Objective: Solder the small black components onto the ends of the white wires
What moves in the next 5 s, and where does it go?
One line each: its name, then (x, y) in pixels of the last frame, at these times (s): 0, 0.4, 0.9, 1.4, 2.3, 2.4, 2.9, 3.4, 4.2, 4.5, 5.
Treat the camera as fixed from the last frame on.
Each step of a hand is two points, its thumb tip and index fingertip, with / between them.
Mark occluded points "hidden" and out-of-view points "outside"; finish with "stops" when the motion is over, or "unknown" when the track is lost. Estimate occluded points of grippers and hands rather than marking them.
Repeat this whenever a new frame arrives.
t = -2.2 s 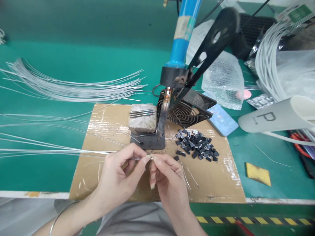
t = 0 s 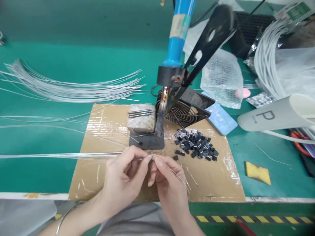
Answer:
small bunch of white wires: (69, 155) (73, 156) (76, 155) (75, 155) (79, 154) (78, 155) (79, 151) (79, 146) (80, 138) stops
thin solder wire: (175, 173) (182, 172) (190, 175) (196, 178) (184, 172) (184, 173) (185, 175) (181, 173) (183, 169) stops
small black component: (176, 158) (176, 158) (177, 158) (178, 157) (157, 158) (157, 158) (159, 153) (158, 144) (159, 139) stops
left hand: (146, 156)/(148, 165) (146, 157)/(149, 162) (146, 157)/(150, 162) (145, 157)/(146, 163) (153, 160)/(152, 166) (152, 160)/(152, 166) (152, 154)/(154, 160) (152, 145)/(151, 150) (152, 140)/(151, 145) stops
right hand: (155, 159)/(152, 162) (180, 157)/(160, 158) (174, 157)/(175, 159) (180, 161)/(176, 159) (158, 154)/(156, 159) (158, 154)/(155, 159) (180, 160)/(173, 152) (165, 155)/(167, 163) (165, 151)/(169, 160) stops

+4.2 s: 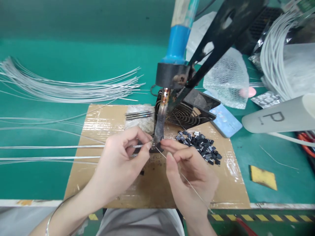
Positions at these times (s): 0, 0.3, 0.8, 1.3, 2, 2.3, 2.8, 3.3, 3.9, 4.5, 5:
small bunch of white wires: (69, 147) (67, 147) (67, 146) (67, 146) (65, 146) stops
thin solder wire: (185, 178) (185, 178) (185, 180) (185, 181) (183, 182) (183, 182) (183, 184) (182, 184) (182, 185) (181, 186) (180, 187)
right hand: (165, 157)/(170, 168) (166, 158)/(169, 168) (165, 157)/(169, 168) (164, 157)/(167, 168) (164, 158)/(166, 168) (164, 158)/(166, 168) (163, 158)/(164, 168) (163, 158)/(163, 167) (162, 159)/(162, 166) (162, 159)/(162, 167) (161, 157)/(162, 164)

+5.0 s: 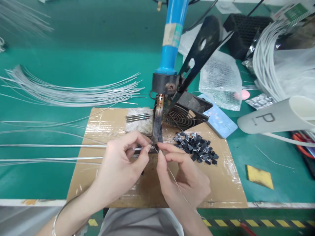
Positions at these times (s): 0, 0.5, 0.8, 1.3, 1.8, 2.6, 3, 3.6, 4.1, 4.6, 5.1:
small bunch of white wires: (69, 146) (68, 146) (68, 146) (68, 146) (68, 146) (55, 159) (59, 160) stops
thin solder wire: (177, 184) (177, 184) (177, 184) (176, 184) (176, 184) hidden hidden hidden hidden hidden (197, 198)
small black component: (155, 147) (154, 147) (155, 148) (154, 148) (154, 149) (144, 154) (140, 159) stops
small bunch of white wires: hidden hidden hidden hidden hidden hidden hidden hidden hidden (19, 111) outside
left hand: (149, 149)/(150, 155) (149, 149)/(150, 155) (149, 150)/(149, 155) (148, 150)/(149, 156) (148, 151)/(149, 156) (133, 161)/(141, 166) (108, 127)/(111, 127) (119, 109)/(118, 105) (106, 105)/(109, 110) (101, 94)/(101, 98) (99, 137)/(96, 145)
right hand: (160, 156)/(160, 162) (160, 156)/(160, 162) (160, 155)/(160, 161) (160, 155)/(160, 160) (159, 156)/(158, 160) (255, 163)/(226, 154) (209, 170)/(191, 164) (199, 160)/(191, 158) (193, 158)/(188, 156) (193, 159)/(188, 157) (174, 168)/(170, 171)

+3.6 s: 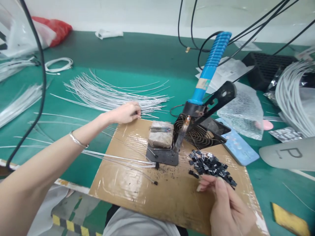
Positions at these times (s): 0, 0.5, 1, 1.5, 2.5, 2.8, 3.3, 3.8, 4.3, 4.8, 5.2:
thin solder wire: hidden hidden hidden (212, 215) (188, 197) (186, 202) (183, 201) (191, 195) (190, 187) stops
small bunch of white wires: hidden hidden (84, 110) (78, 125) (101, 143) (101, 144) (106, 143) (111, 147) (112, 149) stops
left hand: (143, 119)/(142, 115) (134, 114)/(135, 119) (134, 105)/(134, 108) (132, 138)/(127, 145) (146, 168)/(139, 180) (147, 167)/(136, 181) (163, 177)/(161, 187) (168, 172)/(161, 178) (167, 172)/(162, 179) (166, 173)/(161, 184) (167, 171)/(162, 180)
right hand: (215, 180)/(206, 177) (209, 177)/(202, 175) (209, 178)/(203, 176) (190, 181)/(185, 183) (168, 174)/(168, 188) (166, 179)/(166, 193) (167, 176)/(165, 190) (176, 173)/(165, 173) (172, 172)/(169, 173) (172, 174)/(168, 178) (173, 173)/(168, 178)

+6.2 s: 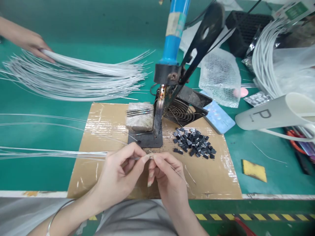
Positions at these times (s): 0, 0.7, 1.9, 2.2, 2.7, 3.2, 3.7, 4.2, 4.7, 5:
thin solder wire: (174, 170) (174, 168) (175, 169) (174, 169) (176, 166) (176, 166) (175, 168) (193, 176) (200, 178) (200, 175)
small bunch of white wires: (68, 153) (69, 154) (70, 153) (71, 153) (70, 152) (70, 152) (71, 154) (74, 154) stops
left hand: (150, 158)/(146, 167) (148, 155)/(146, 165) (147, 157)/(148, 163) (151, 158)/(148, 165) (146, 159)/(147, 168) (148, 158)/(147, 168) (150, 158)/(147, 166) (146, 154)/(147, 160) stops
right hand: (156, 156)/(152, 165) (159, 154)/(151, 158) (154, 158)/(151, 158) (154, 158)/(151, 160) (154, 159)/(152, 162) (155, 158)/(151, 161) (156, 157)/(152, 159) (173, 156)/(170, 151) (179, 152)/(176, 152) (171, 154)/(171, 152)

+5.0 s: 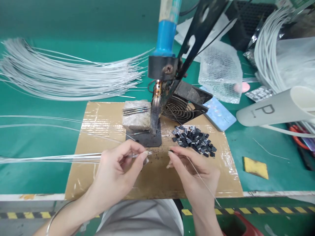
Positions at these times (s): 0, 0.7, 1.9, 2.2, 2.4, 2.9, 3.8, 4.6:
thin solder wire: (199, 176) (184, 172) (184, 169) (188, 175) (182, 175) (178, 172) stops
small bunch of white wires: (68, 157) (68, 158) (69, 153) (68, 152) (67, 150) (68, 147) (70, 143) (68, 143)
small black component: (170, 151) (153, 158) (154, 153) (153, 148) (152, 145) (153, 139) stops
left hand: (143, 155)/(144, 160) (148, 159)/(148, 166) (147, 156)/(146, 162) (147, 151)/(147, 155) (147, 148)/(146, 152) (149, 141)/(146, 147) (148, 139)/(146, 145) (146, 141)/(145, 146)
right hand: (170, 154)/(169, 152) (153, 155)/(154, 158) (178, 153)/(168, 142) (178, 154)/(177, 170) (168, 155)/(169, 166) (161, 152)/(165, 161) stops

